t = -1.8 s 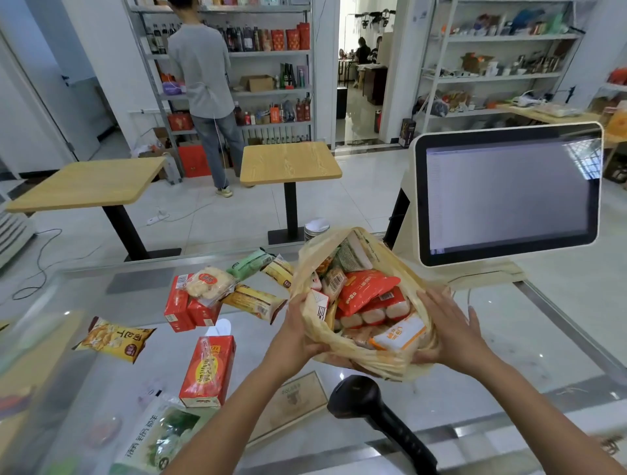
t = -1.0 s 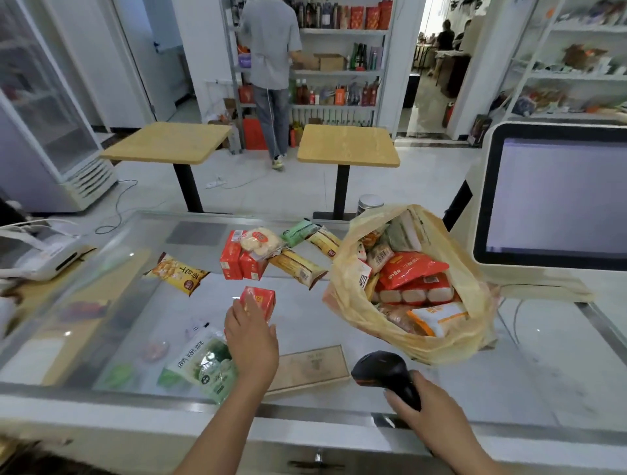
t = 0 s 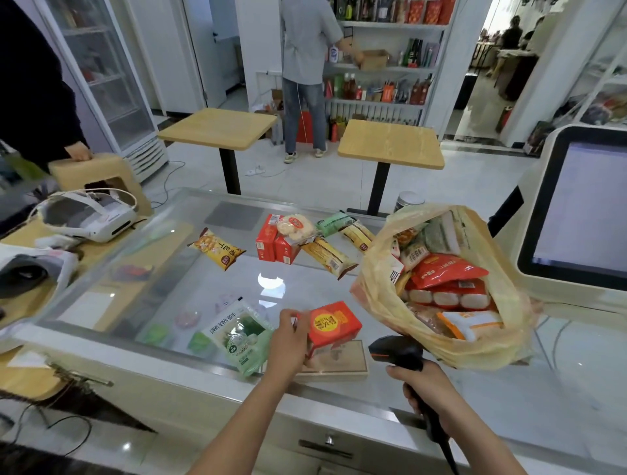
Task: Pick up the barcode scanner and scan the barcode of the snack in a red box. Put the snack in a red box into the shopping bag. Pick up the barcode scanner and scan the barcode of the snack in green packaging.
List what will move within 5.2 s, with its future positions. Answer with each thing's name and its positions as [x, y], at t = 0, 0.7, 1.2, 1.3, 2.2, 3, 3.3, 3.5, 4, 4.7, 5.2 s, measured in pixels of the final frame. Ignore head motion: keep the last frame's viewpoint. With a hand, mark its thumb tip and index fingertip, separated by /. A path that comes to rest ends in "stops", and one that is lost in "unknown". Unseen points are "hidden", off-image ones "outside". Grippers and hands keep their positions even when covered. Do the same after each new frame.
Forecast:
black barcode scanner: [409, 366] [397, 346] [369, 311] [368, 311] [378, 345] [388, 362] [388, 362] [381, 356] [383, 358] [389, 357] [405, 335]
red snack box: [331, 324] [314, 311] [312, 319] [313, 319] [312, 305] [430, 287] [438, 304] stops
green and white pouch: [240, 336] [240, 336] [240, 336] [240, 336] [240, 336] [240, 336] [240, 336] [242, 324] [303, 318] [318, 329] [319, 331]
left hand: [305, 309]/[301, 315] [322, 330]/[304, 312] [314, 339]/[307, 314] [313, 339]/[305, 314] [314, 323]/[301, 308] [399, 303]/[401, 280] [338, 308]/[334, 294] [289, 353]/[268, 331] [283, 308]/[289, 312] [333, 355]/[313, 337] [330, 344]/[308, 319]
right hand: [388, 371]/[398, 380] [386, 316]/[377, 352] [340, 269]/[352, 321] [340, 270]/[353, 320] [360, 319]/[379, 339] [418, 304]/[437, 255] [409, 342]/[414, 329] [373, 383]/[390, 353] [356, 350]/[368, 362] [364, 327]/[369, 356] [384, 291]/[375, 337]

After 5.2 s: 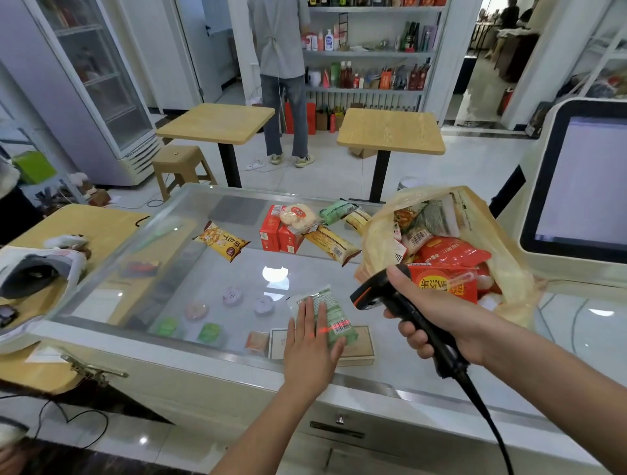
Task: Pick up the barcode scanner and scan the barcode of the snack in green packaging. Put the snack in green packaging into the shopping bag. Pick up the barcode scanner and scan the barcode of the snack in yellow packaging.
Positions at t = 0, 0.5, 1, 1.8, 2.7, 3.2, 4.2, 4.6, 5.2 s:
black barcode scanner: [409, 311] [405, 323] [372, 339] [388, 364] [359, 318] [361, 321] [362, 292] [363, 286] [354, 317]
green and white pouch: [325, 315] [328, 318] [308, 296] [444, 250] [457, 244] stops
yellow snack packet: [332, 244] [332, 244] [332, 244] [332, 244] [332, 244] [331, 254] [313, 280] stops
left hand: [336, 328]/[314, 305] [351, 339]/[321, 304] [319, 307]/[316, 300] [409, 300]/[415, 279] [313, 276]/[320, 248] [325, 260]/[329, 241] [314, 291]/[303, 271] stops
right hand: [387, 269]/[380, 317] [377, 281]/[380, 323] [357, 307]/[364, 341] [457, 235]/[470, 227] [343, 318]/[348, 321] [343, 318]/[349, 322] [353, 243]/[339, 296] [351, 236]/[341, 293] [354, 274]/[340, 316]

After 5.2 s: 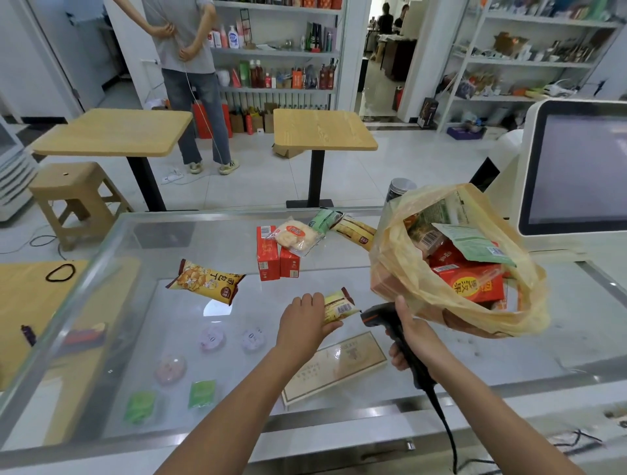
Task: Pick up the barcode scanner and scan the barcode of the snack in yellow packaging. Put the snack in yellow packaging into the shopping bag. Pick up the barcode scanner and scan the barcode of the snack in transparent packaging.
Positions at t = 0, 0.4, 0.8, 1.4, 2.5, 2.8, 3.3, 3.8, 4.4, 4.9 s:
yellow snack packet: [335, 307] [397, 285] [461, 237] [439, 235] [437, 245] stops
rice cracker in clear wrapper: [297, 236] [297, 236] [297, 236] [297, 236] [297, 236] [297, 236] [295, 235] [310, 273] [322, 347] [348, 340]
red snack box: [289, 262] [289, 262] [289, 262] [289, 262] [289, 262] [289, 262] [291, 265] [305, 305] [307, 288] [307, 288]
red snack box: [267, 253] [267, 253] [267, 253] [267, 253] [267, 253] [267, 253] [269, 252] [280, 289] [282, 297] [282, 297]
left hand: [342, 317]/[321, 299] [409, 299]/[391, 270] [411, 234]/[410, 250] [385, 234]/[390, 226] [288, 297]/[255, 274] [291, 256]/[249, 240] [283, 237]/[273, 237] [296, 273]/[283, 269] [309, 323]/[289, 295] [347, 372]/[348, 349]
right hand: [398, 292]/[390, 339] [398, 265]/[408, 270] [462, 237]/[483, 239] [444, 236]/[456, 250] [306, 292]/[329, 275] [303, 252]/[327, 246] [297, 237]/[292, 246] [314, 275]/[305, 280] [327, 377]/[324, 325] [385, 329]/[398, 334]

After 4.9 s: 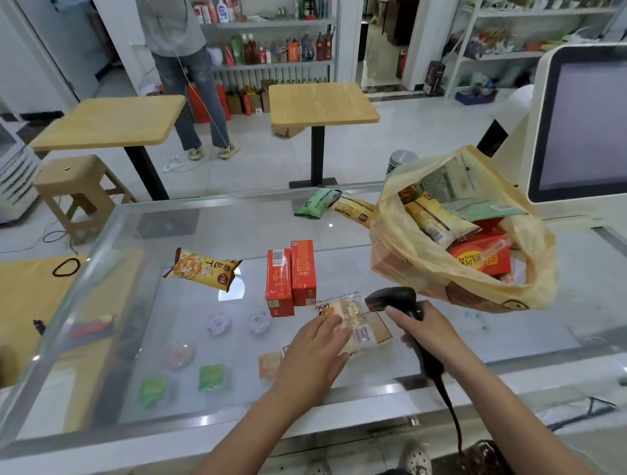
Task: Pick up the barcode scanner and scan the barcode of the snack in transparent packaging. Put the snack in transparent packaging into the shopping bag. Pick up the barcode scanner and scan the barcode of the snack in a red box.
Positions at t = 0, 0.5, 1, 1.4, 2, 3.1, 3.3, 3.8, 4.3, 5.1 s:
black barcode scanner: [409, 321] [434, 285] [461, 280] [413, 301] [387, 299] [419, 322] [411, 309] [417, 315] [437, 300] [459, 270]
rice cracker in clear wrapper: [348, 321] [348, 302] [349, 301] [348, 305] [344, 292] [460, 198] stops
red snack box: [304, 271] [304, 271] [304, 271] [304, 271] [304, 271] [305, 254] [308, 254] [353, 294] [353, 296] [350, 300]
left hand: [346, 353]/[348, 331] [351, 340]/[350, 316] [351, 339]/[350, 316] [351, 369]/[351, 336] [329, 304]/[332, 300] [322, 313]/[322, 282] [332, 300]/[328, 275] [356, 300]/[344, 284] [343, 304]/[331, 280] [351, 315]/[334, 291]
right hand: [385, 309]/[399, 313] [408, 236]/[407, 293] [423, 232]/[431, 292] [393, 262]/[395, 293] [381, 268]/[388, 261] [437, 265]/[440, 270] [401, 306]/[411, 303] [404, 301]/[406, 324] [431, 265]/[409, 307] [441, 226]/[432, 289]

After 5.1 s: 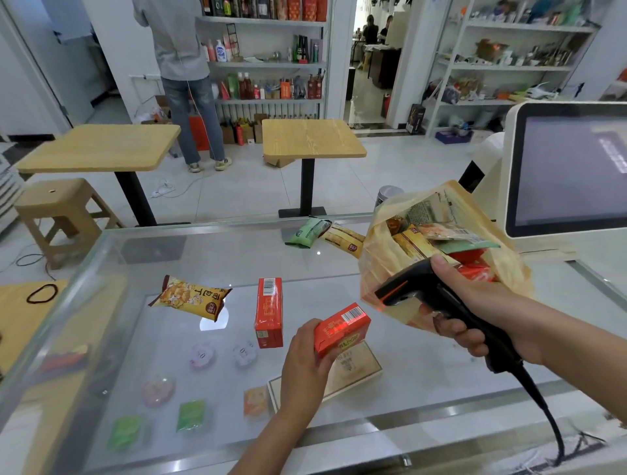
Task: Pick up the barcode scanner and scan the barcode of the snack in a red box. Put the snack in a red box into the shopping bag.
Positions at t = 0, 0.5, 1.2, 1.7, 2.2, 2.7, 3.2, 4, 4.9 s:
black barcode scanner: [446, 302] [412, 327] [393, 349] [393, 349] [393, 349] [393, 349] [378, 337] [387, 281] [375, 335]
yellowish plastic shopping bag: [444, 250] [444, 250] [444, 250] [444, 250] [461, 262] [452, 262] stops
red snack box: [341, 330] [327, 325] [380, 308] [481, 218] [433, 231] [433, 224] stops
red snack box: [268, 311] [268, 311] [268, 311] [268, 311] [268, 311] [270, 297] [288, 315] [290, 316] [366, 288]
left hand: [341, 346]/[324, 322] [332, 340]/[307, 319] [376, 326]/[351, 297] [434, 244]/[419, 207] [384, 242]/[392, 235] [298, 312]/[271, 291] [290, 335]/[270, 313] [292, 333]/[271, 314] [361, 301]/[350, 267]
right hand: [428, 259]/[421, 320] [402, 293]/[398, 331] [401, 263]/[393, 273] [507, 219]/[495, 210] [453, 219]/[455, 217] [413, 324]/[412, 318] [355, 314]/[356, 339] [358, 235]/[355, 291] [361, 302]/[358, 243]

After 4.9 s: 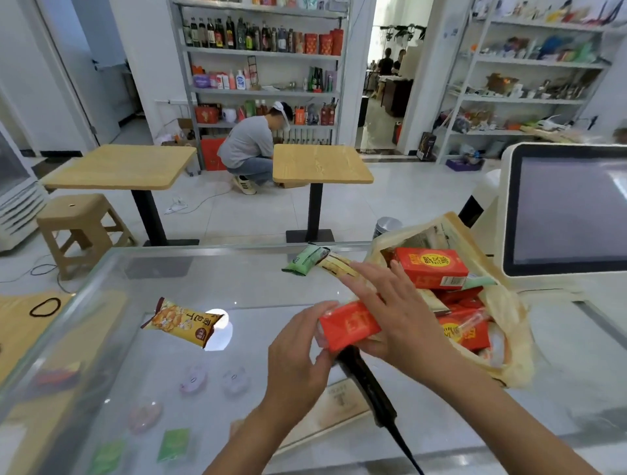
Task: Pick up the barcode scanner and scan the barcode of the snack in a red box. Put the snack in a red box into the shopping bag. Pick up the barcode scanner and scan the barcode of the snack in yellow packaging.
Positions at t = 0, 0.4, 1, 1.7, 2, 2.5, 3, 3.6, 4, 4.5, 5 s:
black barcode scanner: [366, 382] [366, 382] [366, 382] [356, 369] [357, 371] [361, 372] [359, 373] [360, 375] [359, 377] [365, 366] [364, 347]
yellowish plastic shopping bag: [451, 299] [451, 299] [442, 299] [437, 300] stops
red snack box: [350, 325] [431, 235] [405, 247] [403, 235] stops
yellow snack packet: [183, 322] [183, 322] [183, 322] [183, 322] [183, 320] [245, 342] [280, 350] [273, 359] [287, 363] [301, 346] [302, 333]
left hand: [344, 339]/[334, 303] [393, 253]/[358, 228] [377, 205]/[372, 235] [286, 315]/[293, 311] [212, 337]/[193, 313] [273, 356]/[262, 329] [255, 334]/[260, 318] [279, 331]/[266, 353] [260, 349]/[260, 327] [298, 355]/[276, 332] [299, 343]/[274, 322]
right hand: [345, 339]/[344, 279] [435, 250]/[444, 217] [397, 257]/[395, 227] [357, 366]/[364, 350] [344, 391]/[354, 387] [340, 376]/[349, 386] [334, 370]/[341, 380] [335, 372]/[341, 381] [334, 372]/[339, 381] [341, 357]/[344, 369] [347, 312]/[343, 352]

